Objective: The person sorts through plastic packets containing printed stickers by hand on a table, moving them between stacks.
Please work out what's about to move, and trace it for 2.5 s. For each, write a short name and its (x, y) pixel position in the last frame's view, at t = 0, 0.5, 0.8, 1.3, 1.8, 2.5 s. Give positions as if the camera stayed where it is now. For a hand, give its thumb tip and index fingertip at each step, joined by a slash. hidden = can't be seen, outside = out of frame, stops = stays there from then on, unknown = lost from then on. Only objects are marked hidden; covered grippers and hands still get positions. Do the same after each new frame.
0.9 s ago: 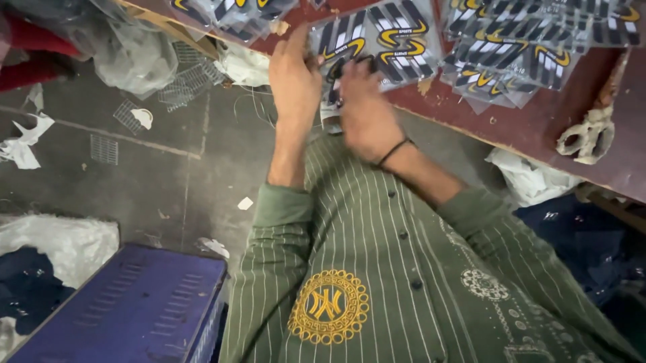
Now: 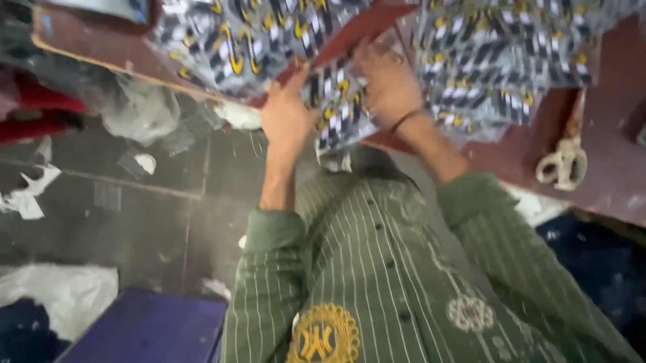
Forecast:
clear packet of black, white and yellow stickers: (355, 93) (366, 89) (373, 86) (244, 40) (243, 27) (243, 27)
clear packet of black, white and yellow stickers: hidden hidden hidden (354, 88) (366, 96) (361, 100)
small black pad: (372, 105) (384, 113) (406, 113) (405, 103) hidden hidden
left hand: (311, 105)/(307, 60) (314, 91)/(308, 72) (334, 89)/(325, 67) (284, 31)/(272, 32) (316, 118)/(306, 115) (310, 118)/(304, 119)
right hand: (366, 91)/(346, 66) (396, 123)/(386, 112) (414, 121)/(411, 112) (417, 114)/(417, 99) (365, 111)/(367, 82) (352, 139)/(349, 108)

